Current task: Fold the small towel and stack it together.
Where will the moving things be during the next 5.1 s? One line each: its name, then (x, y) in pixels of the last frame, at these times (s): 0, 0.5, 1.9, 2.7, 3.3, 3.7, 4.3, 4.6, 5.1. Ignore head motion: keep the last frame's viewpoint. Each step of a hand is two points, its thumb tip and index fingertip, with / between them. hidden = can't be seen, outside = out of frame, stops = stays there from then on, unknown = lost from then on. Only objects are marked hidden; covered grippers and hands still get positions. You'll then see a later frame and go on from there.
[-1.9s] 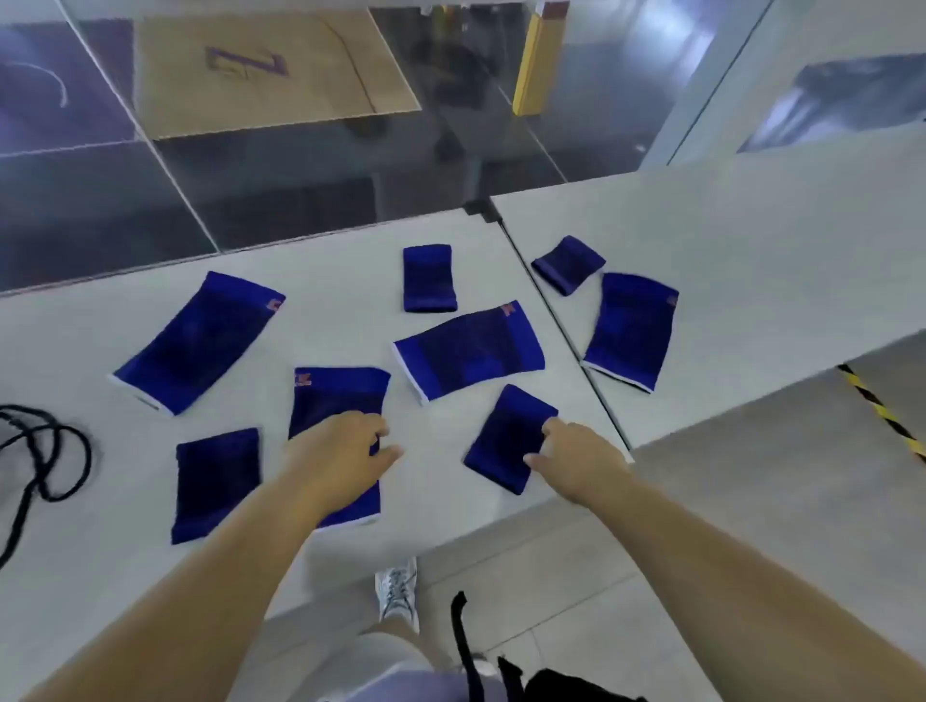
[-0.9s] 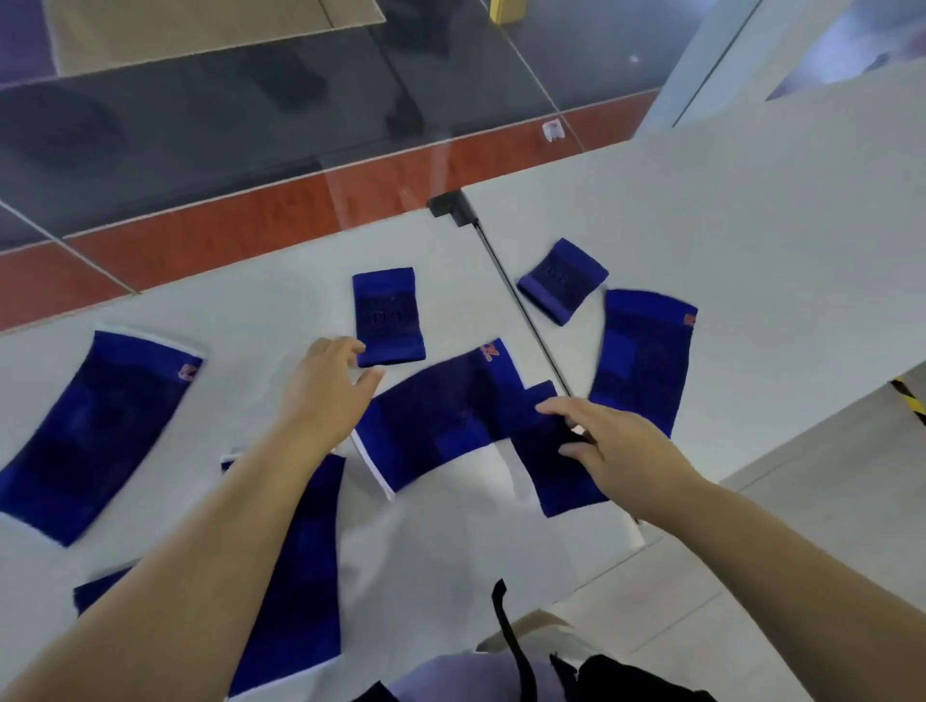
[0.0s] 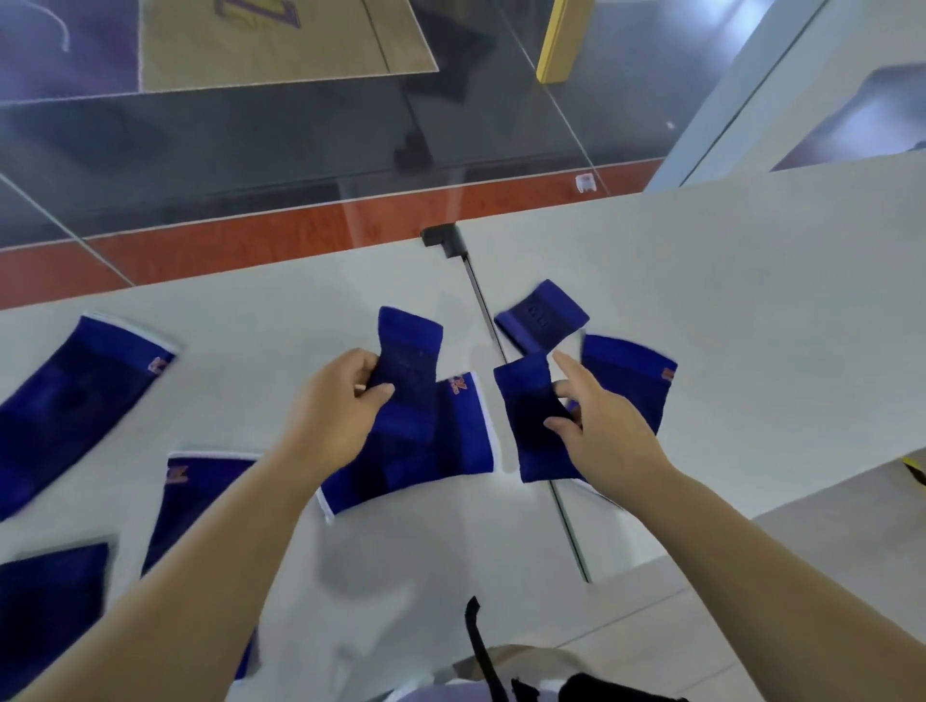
small blue towel: (535, 417) (513, 481) (423, 480) (429, 435) (402, 349) (395, 338) (399, 273) (398, 271) (412, 268)
small blue towel: (407, 373) (424, 500) (426, 497) (433, 448) (406, 366) (394, 354) (399, 284) (399, 283) (415, 279)
left hand: (384, 384)/(393, 380) (389, 514)/(400, 529) (394, 492)/(393, 498) (408, 457)/(406, 439) (314, 384)/(309, 374) (311, 360)/(306, 351) (302, 341)/(298, 335) (300, 354)/(295, 345) (276, 480)/(271, 472)
right hand: (548, 412)/(552, 345) (527, 471)/(510, 417) (438, 475)/(446, 444) (450, 442)/(445, 426) (407, 328)/(418, 327) (398, 347)/(392, 332) (421, 277)/(409, 265) (407, 289)/(407, 271) (395, 427)/(388, 393)

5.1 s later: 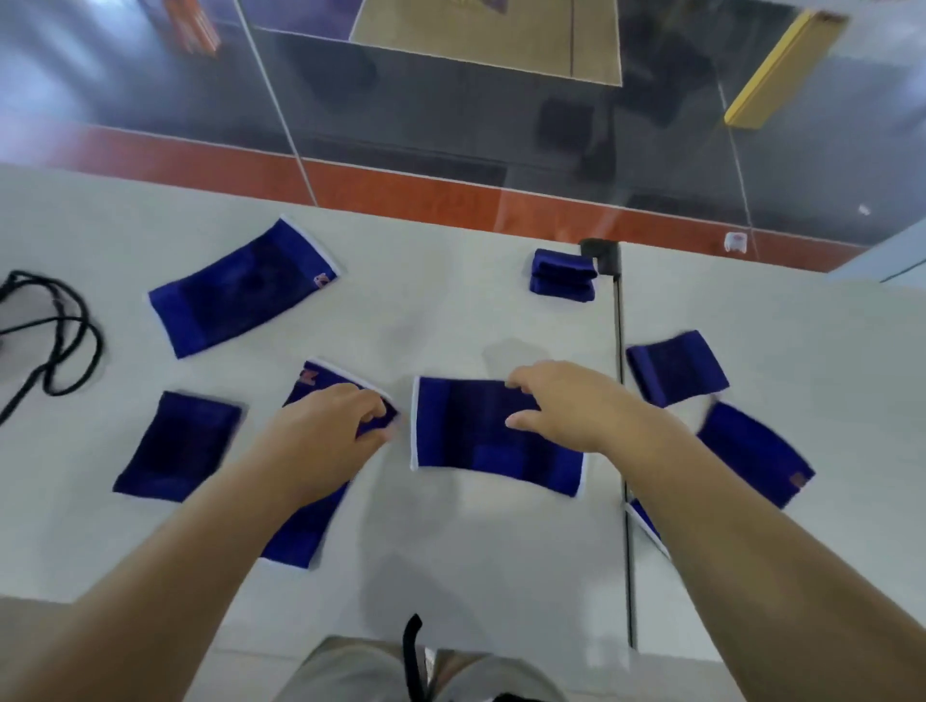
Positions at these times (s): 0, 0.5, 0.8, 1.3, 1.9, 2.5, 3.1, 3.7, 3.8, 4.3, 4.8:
small blue towel: (179, 447) (236, 427) (250, 441) (306, 382) (494, 394) (481, 415) (485, 417) (486, 415) (486, 417) (497, 412) (511, 411)
small blue towel: (677, 368) (677, 368) (677, 368) (677, 368) (677, 368) (632, 355) (645, 358) (504, 394) (502, 397) (513, 393) (528, 395)
left hand: (393, 418)/(388, 409) (199, 471)/(187, 438) (175, 457)/(147, 431) (226, 385)/(227, 372) (503, 385)/(498, 392) (490, 382)/(486, 384) (479, 388)/(477, 390) (462, 386)/(478, 403) (476, 387)/(478, 403) (489, 390)/(489, 390) (489, 394)/(506, 379)
right hand: (506, 415)/(506, 381) (381, 463)/(393, 416) (372, 476)/(392, 439) (428, 494)/(444, 458) (657, 431)/(664, 423) (640, 378)/(644, 349) (671, 368)/(664, 340) (512, 413)/(520, 391) (510, 414)/(520, 393) (520, 408)/(544, 380) (564, 399)/(554, 378)

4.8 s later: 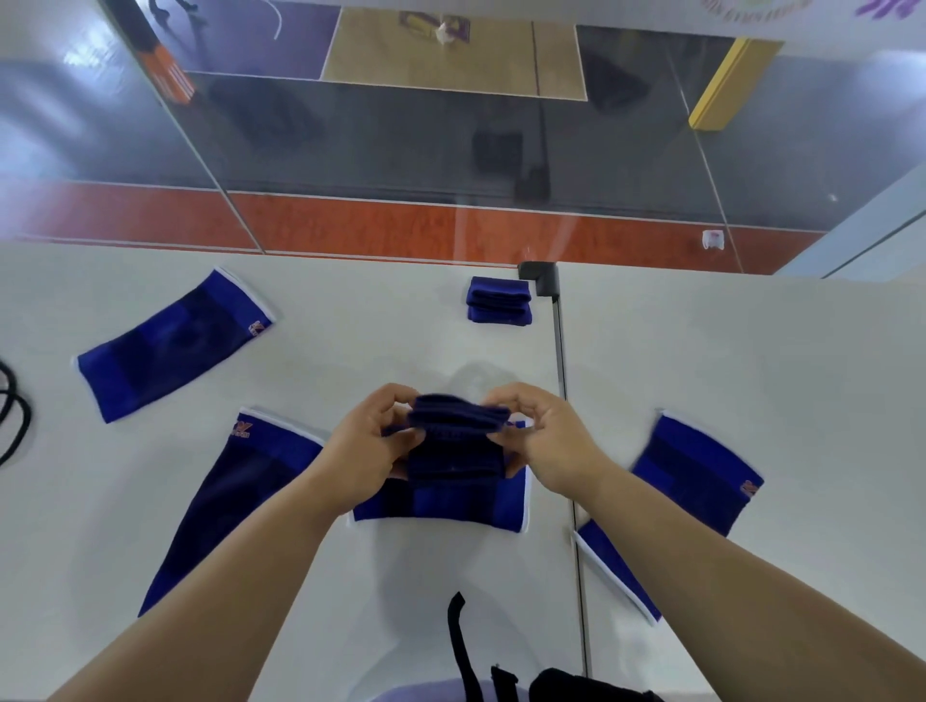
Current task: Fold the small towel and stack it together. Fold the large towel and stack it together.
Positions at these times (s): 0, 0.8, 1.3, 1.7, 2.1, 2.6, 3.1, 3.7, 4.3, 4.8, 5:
small blue towel: (456, 443) (425, 403) (397, 366) (408, 369) (426, 324) (430, 314) (413, 315) stops
small blue towel: (457, 430) (424, 392) (396, 356) (408, 357) (427, 313) (431, 304) (415, 305) stops
large blue towel with white trim: (443, 494) (443, 494) (443, 494) (443, 494) (443, 494) (443, 494) (446, 467) (440, 490) (445, 513) (441, 511) (440, 503)
large blue towel with white trim: (680, 495) (680, 495) (680, 495) (680, 495) (680, 495) (680, 495) (680, 495) (683, 505) (672, 507) (659, 507) (652, 507)
left hand: (417, 433)/(430, 416) (405, 395)/(397, 371) (367, 346)/(377, 342) (381, 385)/(385, 357) (383, 348)/(399, 332) (411, 304)/(417, 295) (413, 422)/(410, 409) (460, 535)/(460, 486) (464, 536)/(471, 506) (513, 523)/(510, 510) (530, 531)/(527, 514)
right hand: (493, 430)/(476, 412) (440, 399)/(438, 370) (411, 363)/(407, 338) (447, 355)/(450, 345) (472, 349)/(478, 338) (484, 360)/(494, 346) (516, 445)/(524, 423) (579, 549)/(587, 559) (589, 564)/(595, 563) (653, 560)/(707, 544) (654, 565)/(700, 552)

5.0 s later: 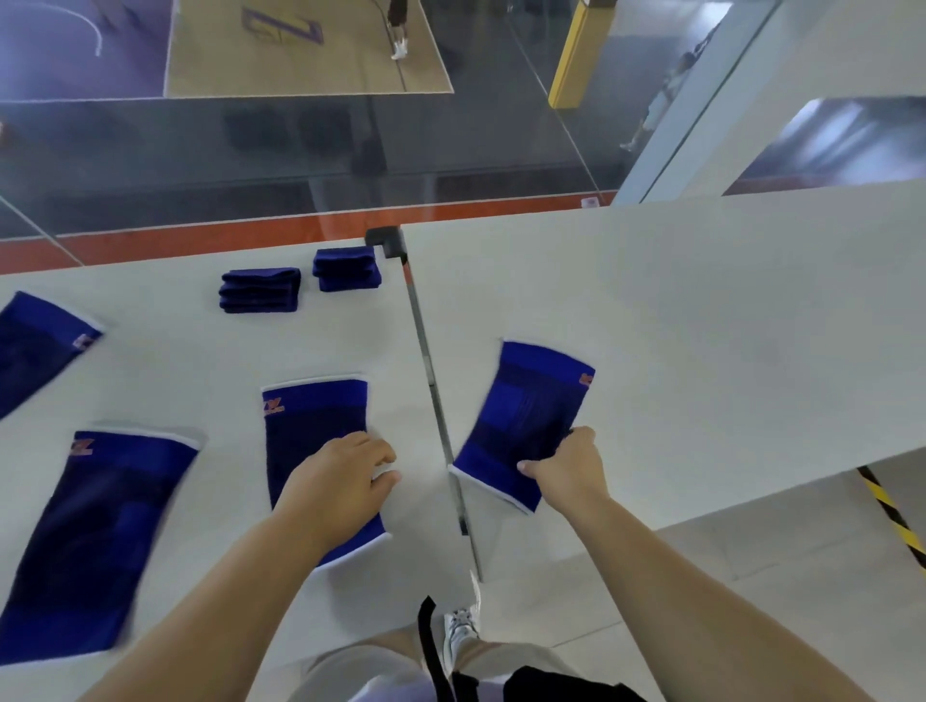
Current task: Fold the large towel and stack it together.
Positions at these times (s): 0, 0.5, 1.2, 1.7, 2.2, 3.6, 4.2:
large blue towel with white trim: (321, 463) (321, 463) (321, 463) (321, 463) (321, 463) (317, 464) (290, 449)
large blue towel with white trim: (524, 423) (565, 339) (540, 435) (537, 436) (389, 444) (323, 459) (300, 438)
left hand: (396, 459)/(396, 447) (447, 462)/(442, 455) (484, 462)/(474, 450) (500, 452)/(473, 437) (348, 466)/(345, 429) (260, 462)/(239, 453) (244, 430)/(250, 418)
right hand: (520, 463)/(557, 443) (592, 383)/(571, 366) (563, 427)/(581, 402) (571, 413)/(546, 398) (418, 434)/(390, 401) (346, 450)/(368, 419) (312, 429)/(311, 413)

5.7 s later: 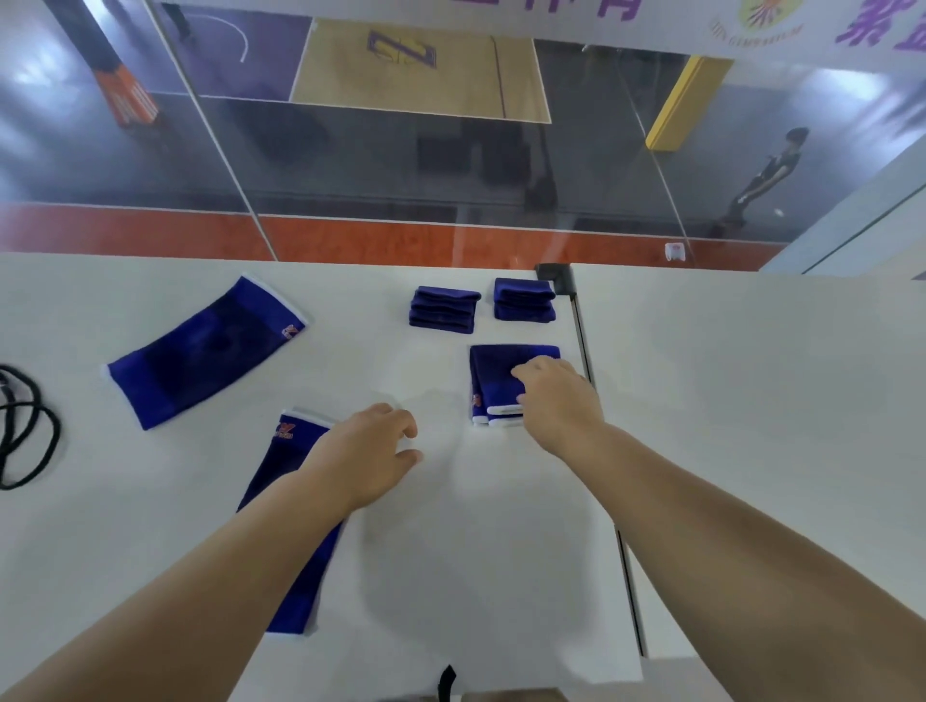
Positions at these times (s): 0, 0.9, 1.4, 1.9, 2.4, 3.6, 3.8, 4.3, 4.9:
large blue towel with white trim: (294, 507) (299, 519) (318, 513) stops
large blue towel with white trim: (205, 352) (205, 352) (205, 352) (219, 345) (212, 424) (225, 477) (228, 486) (221, 489) (341, 508)
left hand: (422, 441)/(416, 423) (254, 554)/(250, 520) (246, 520)/(270, 508) (191, 415)/(200, 378) (209, 491)/(201, 458) (142, 483)/(134, 467) (145, 489)/(133, 476) (132, 485)/(132, 482) (266, 500)/(269, 480)
right hand: (528, 395)/(516, 370) (385, 511)/(387, 490) (308, 510)/(328, 458) (300, 475)/(319, 441) (297, 480)/(326, 450) (205, 475)/(250, 425) (209, 485)/(264, 437) (196, 476)/(204, 436) (347, 507)/(343, 478)

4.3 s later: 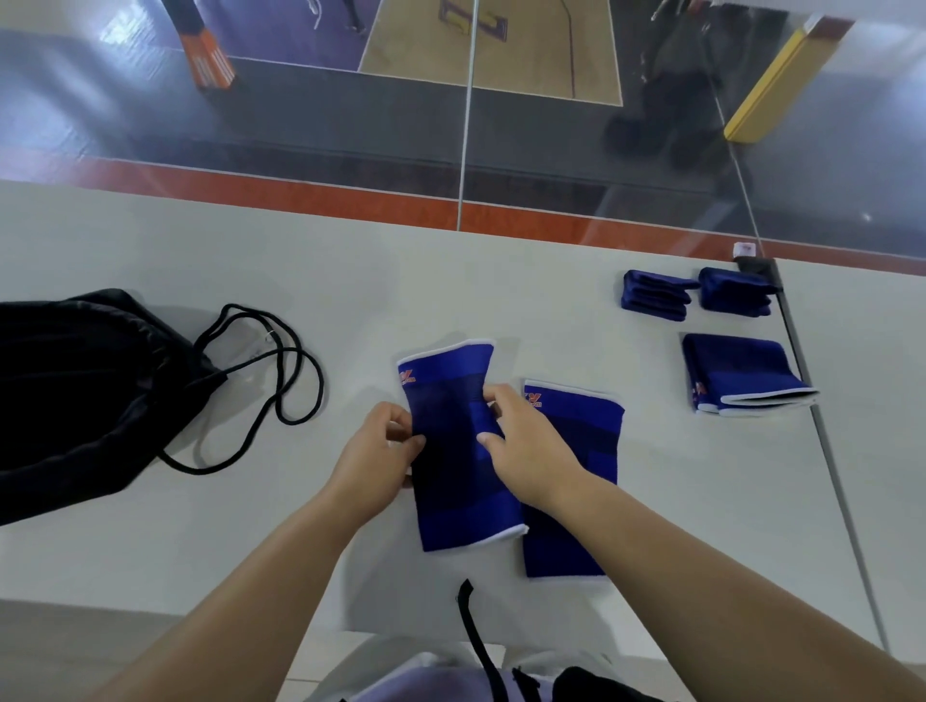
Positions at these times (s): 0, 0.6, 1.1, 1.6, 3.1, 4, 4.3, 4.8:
large blue towel with white trim: (742, 384) (742, 384) (742, 384) (742, 384) (742, 384) (742, 384) (731, 382) (724, 434)
large blue towel with white trim: (745, 371) (745, 371) (745, 371) (745, 371) (745, 371) (745, 371) (738, 370) (729, 423)
large blue towel with white trim: (574, 475) (574, 475) (576, 487) (575, 495) (603, 453) (630, 461) (636, 430) (639, 419)
large blue towel with white trim: (457, 446) (575, 478) (568, 481) (568, 488) (595, 446) (616, 453) (619, 424) (619, 413)
left hand: (417, 433)/(415, 430) (532, 461)/(534, 443) (528, 458)/(529, 449) (536, 474)/(529, 474) (578, 423)/(581, 412) (637, 466)/(631, 426) (644, 439)/(631, 401) (647, 427)/(632, 389)
right hand: (479, 431)/(476, 395) (612, 477)/(608, 449) (598, 487)/(613, 462) (595, 488)/(606, 477) (631, 445)/(632, 433) (736, 425)/(726, 417) (769, 375)/(751, 357) (755, 442)/(764, 397)

